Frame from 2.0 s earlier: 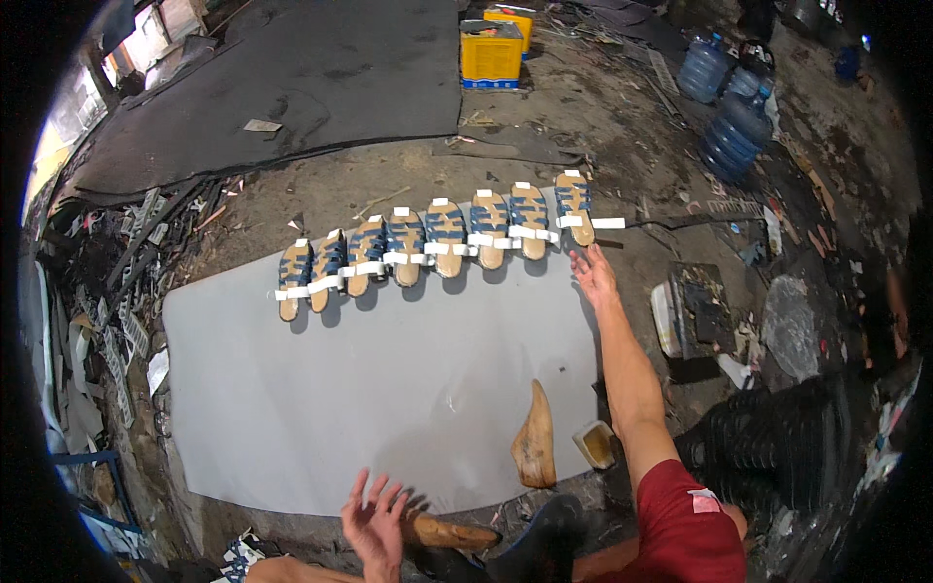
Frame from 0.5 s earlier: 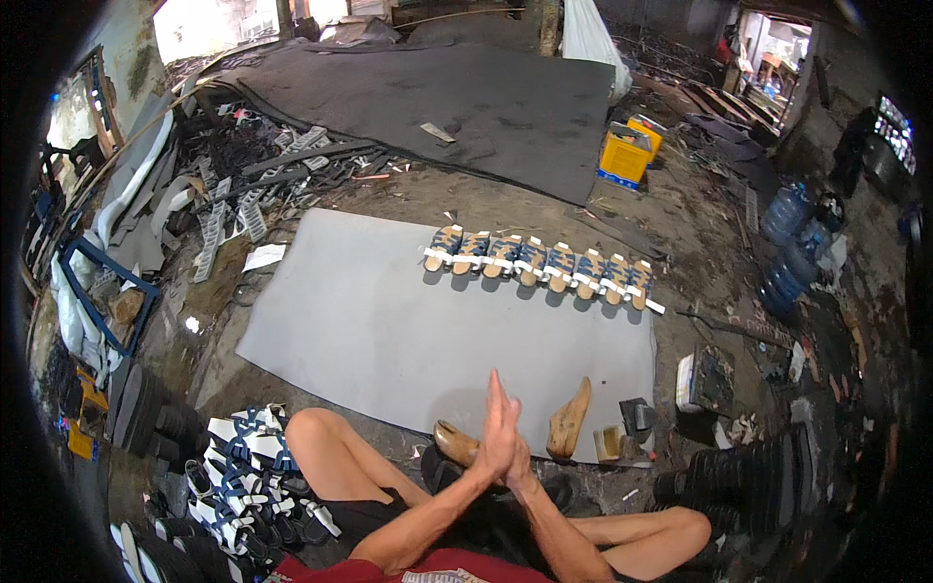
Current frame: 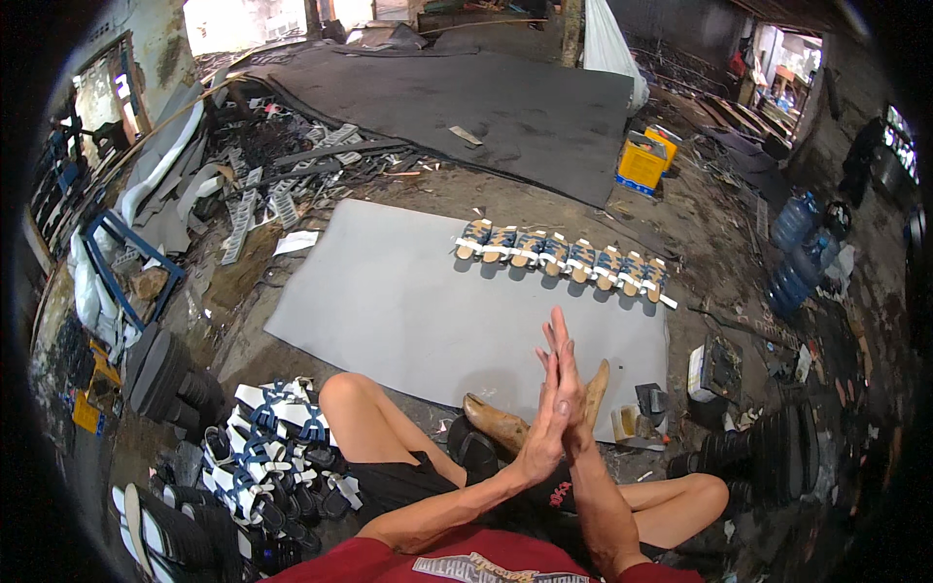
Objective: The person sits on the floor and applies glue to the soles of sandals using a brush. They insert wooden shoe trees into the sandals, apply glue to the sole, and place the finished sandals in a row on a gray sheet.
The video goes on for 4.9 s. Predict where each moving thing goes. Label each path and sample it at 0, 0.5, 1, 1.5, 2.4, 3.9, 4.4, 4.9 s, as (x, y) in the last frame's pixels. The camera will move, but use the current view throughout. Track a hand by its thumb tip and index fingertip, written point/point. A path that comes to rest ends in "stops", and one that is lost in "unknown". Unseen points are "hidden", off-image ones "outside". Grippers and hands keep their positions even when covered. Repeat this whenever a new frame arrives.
white and blue strapped sandal: hidden (341, 491) (341, 491) (341, 491) (341, 491) (442, 315) (501, 362) (499, 373)
left hand: (560, 396)/(553, 352) (550, 426)/(526, 376) (406, 347)/(383, 294) (344, 417)/(383, 411) (351, 473)/(377, 462) (330, 418)/(326, 412) (215, 450)/(209, 457) (220, 448)/(207, 430)
right hand: (568, 351)/(550, 322) (552, 361)/(524, 332) (496, 414)/(477, 399) (479, 409)/(452, 390) (449, 362)/(434, 366) (464, 357)/(459, 351) (519, 381)/(516, 385) (514, 388)/(517, 392)

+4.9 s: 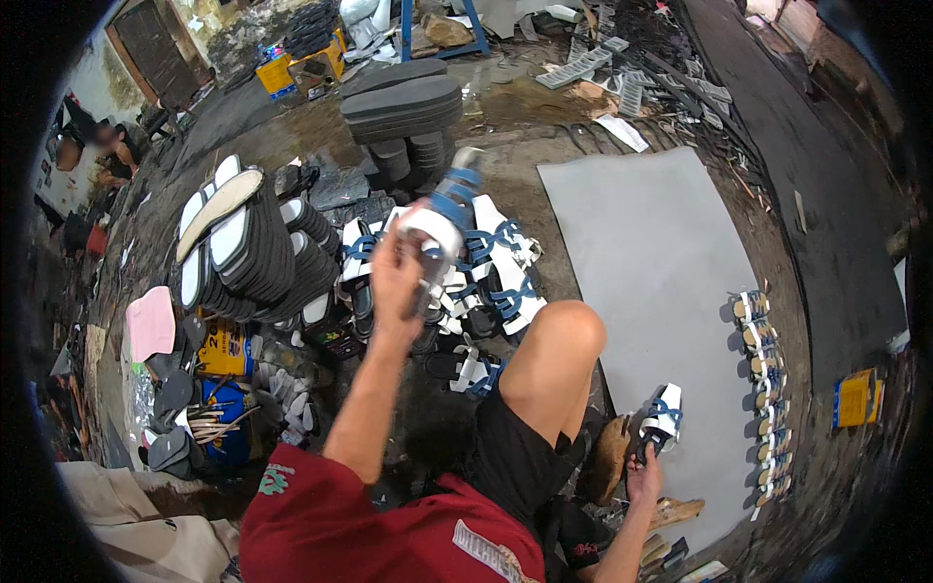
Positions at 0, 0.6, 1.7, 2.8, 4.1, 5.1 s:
white and blue strapped sandal: (440, 226) (695, 393) (662, 394) (733, 437) (486, 551) (671, 384)
wooden shoe last: (609, 455) (609, 455) (609, 455) (688, 486) (636, 525) (655, 512)
left hand: (416, 234)/(422, 206) (645, 407)/(683, 381) (648, 348)/(680, 373) (709, 436)/(724, 431) (460, 540)/(489, 554) (659, 362)/(679, 359)
right hand: (653, 443)/(647, 445) (641, 457)/(656, 429) (627, 466)/(638, 464) (668, 486)/(703, 486) (628, 537)/(639, 529) (639, 544)/(661, 518)

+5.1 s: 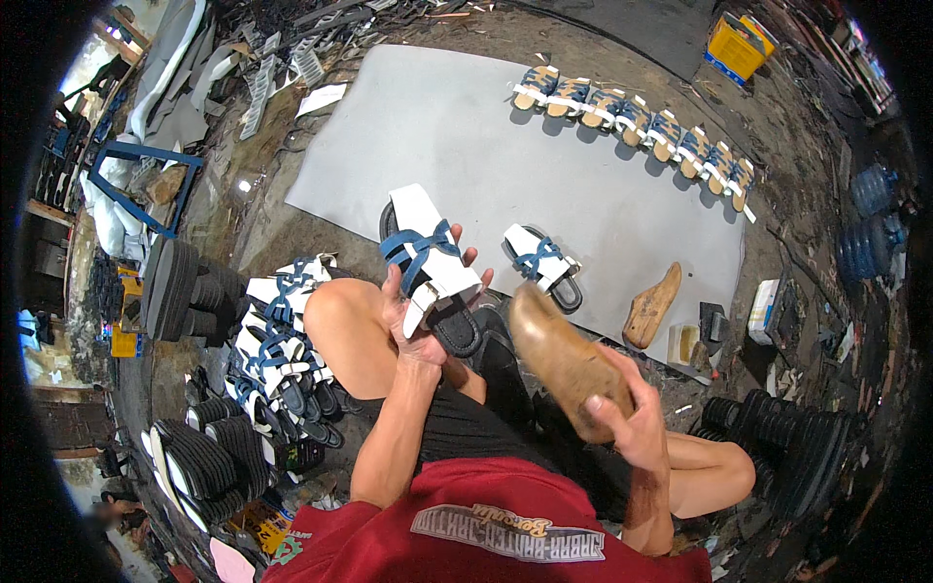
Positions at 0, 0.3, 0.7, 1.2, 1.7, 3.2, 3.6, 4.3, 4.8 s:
white and blue strapped sandal: (429, 268) (485, 272) (484, 283) (467, 288) (521, 347) (508, 319) (519, 324) (582, 347) (603, 361)
wooden shoe last: (569, 364) (522, 347) (514, 335) (496, 327) (566, 352) (512, 368) hidden hidden hidden
glue brush with orange handle: (703, 364) (703, 364) (703, 364) (703, 364) (703, 364) (709, 348) (702, 351) (746, 345) (752, 359)
left hand: (393, 270)/(442, 228) (470, 297)/(504, 254) (484, 294)/(512, 280) (474, 291)/(501, 284) (481, 365)/(535, 251) (482, 293)/(520, 302) (489, 293)/(531, 305) (563, 316)/(586, 323) (596, 367)/(600, 328)
right hand: (591, 402)/(599, 353) (525, 362)/(555, 312) (514, 325)/(526, 285) (520, 349)/(554, 307) (579, 369)/(532, 385) (698, 343)/(704, 344) (691, 341)/(696, 346) (756, 342)/(743, 329) (697, 338)/(705, 327)

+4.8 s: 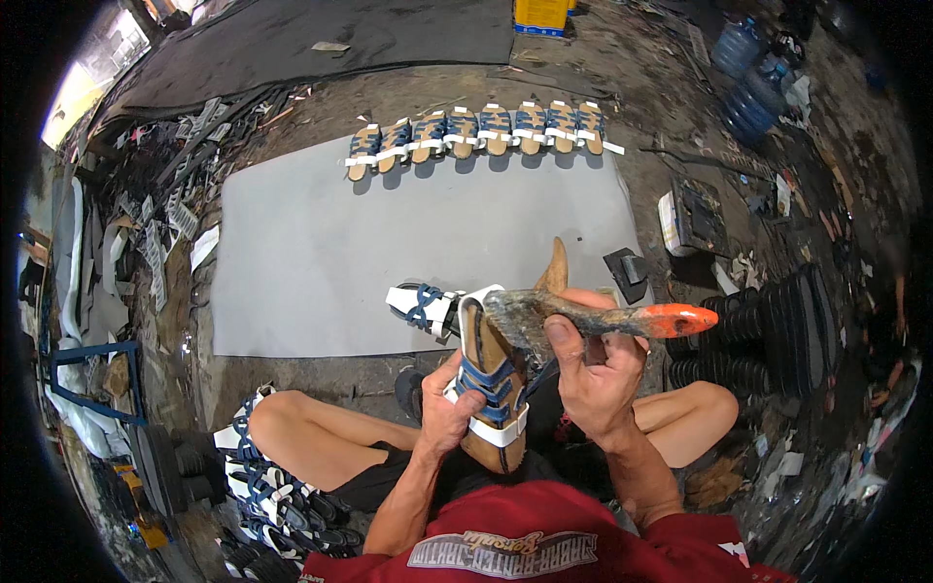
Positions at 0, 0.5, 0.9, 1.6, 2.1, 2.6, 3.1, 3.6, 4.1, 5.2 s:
white and blue strapped sandal: (491, 379) (464, 382) (444, 384) (464, 398) (449, 393) (459, 395) (440, 390) (445, 388) (423, 373) (464, 376)
glue brush with orange handle: (601, 318) (546, 347) (563, 282) (492, 340) (514, 329) (505, 340) (465, 351) (493, 343) (627, 296) (551, 338)
left hand: (479, 391)/(479, 349) (435, 397)/(463, 357) (412, 405)/(440, 357) (426, 384)/(467, 362) (419, 380)/(456, 361) (410, 378)/(455, 364) (379, 365)/(439, 356) (407, 370)/(438, 362) (380, 360)/(413, 352) (427, 353)/(472, 345)
right hand: (537, 326)/(549, 308) (515, 351)/(521, 334) (543, 290)/(542, 283) (472, 353)/(464, 332) (521, 341)/(516, 322) (494, 345)/(484, 322) (482, 347)/(468, 323) (471, 359)/(465, 342) (610, 296)/(619, 300) (525, 342)/(525, 323)

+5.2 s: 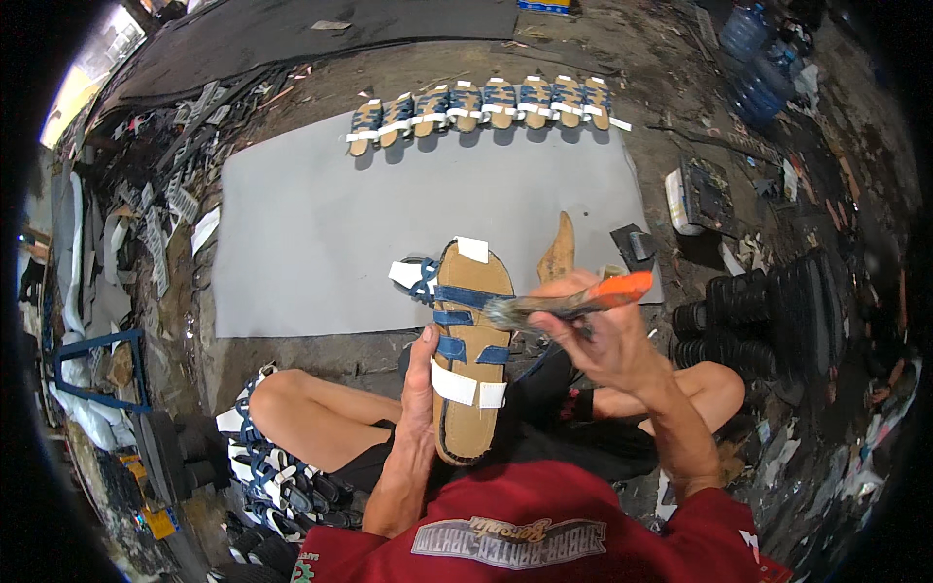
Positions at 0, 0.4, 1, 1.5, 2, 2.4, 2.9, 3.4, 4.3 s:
white and blue strapped sandal: (471, 350) (450, 351) (431, 352) (442, 362) (421, 348) (408, 347) (418, 338) (388, 346) (402, 320)
glue brush with orange handle: (569, 302) (575, 288) (542, 330) (583, 254) (517, 332) (517, 325) (482, 379) (516, 308) (479, 305)
left hand: (434, 326)/(479, 318) (411, 331)/(459, 322) (381, 332)/(434, 319) (392, 339)/(446, 334) (371, 330)/(431, 317) (364, 323)/(419, 311) (361, 320)/(413, 302) (345, 328)/(391, 307) (359, 308)/(397, 290)
right hand: (536, 314)/(535, 294) (541, 321)/(540, 304) (509, 346)/(505, 320) (528, 285)/(521, 269) (490, 345)/(482, 317) (493, 350)/(486, 327) (453, 391)/(449, 366) (485, 339)/(477, 321) (429, 350)/(419, 320)

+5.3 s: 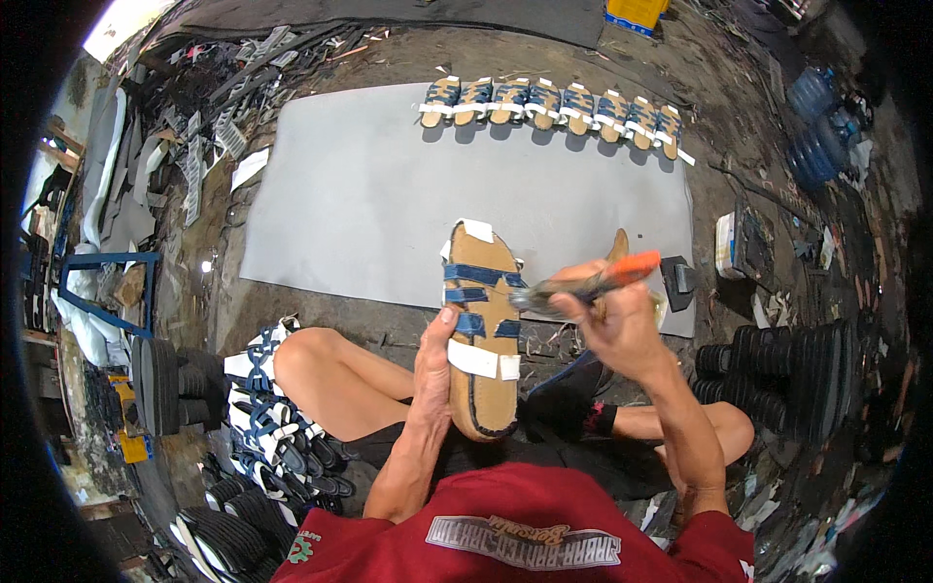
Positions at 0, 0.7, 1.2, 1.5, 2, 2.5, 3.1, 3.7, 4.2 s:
white and blue strapped sandal: (483, 329) (499, 353) (435, 318) (457, 324) (478, 294) (408, 234) (379, 121) (404, 106) (404, 106)
wooden shoe last: hidden hidden hidden hidden (503, 350) (518, 328) (525, 345) (521, 360) (618, 255)
glue brush with orange handle: (586, 283) (587, 259) (691, 306) (670, 323) (671, 320) (671, 320) hidden hidden hidden
left hand: (451, 307)/(487, 297) (462, 334)/(494, 326) (384, 304)/(429, 288) (406, 311)/(441, 297) (447, 300)/(465, 285) (392, 250)/(404, 239) (366, 127)/(365, 124) (372, 113)/(372, 118) (416, 238)/(403, 248)
right hand: (559, 298)/(559, 285) (545, 278)/(544, 262) (700, 302)/(690, 305) (672, 311)/(664, 324) (557, 372)/(560, 334) (549, 359)/(563, 320) (551, 367)/(566, 351) (547, 379)/(567, 362) (651, 301)/(628, 289)

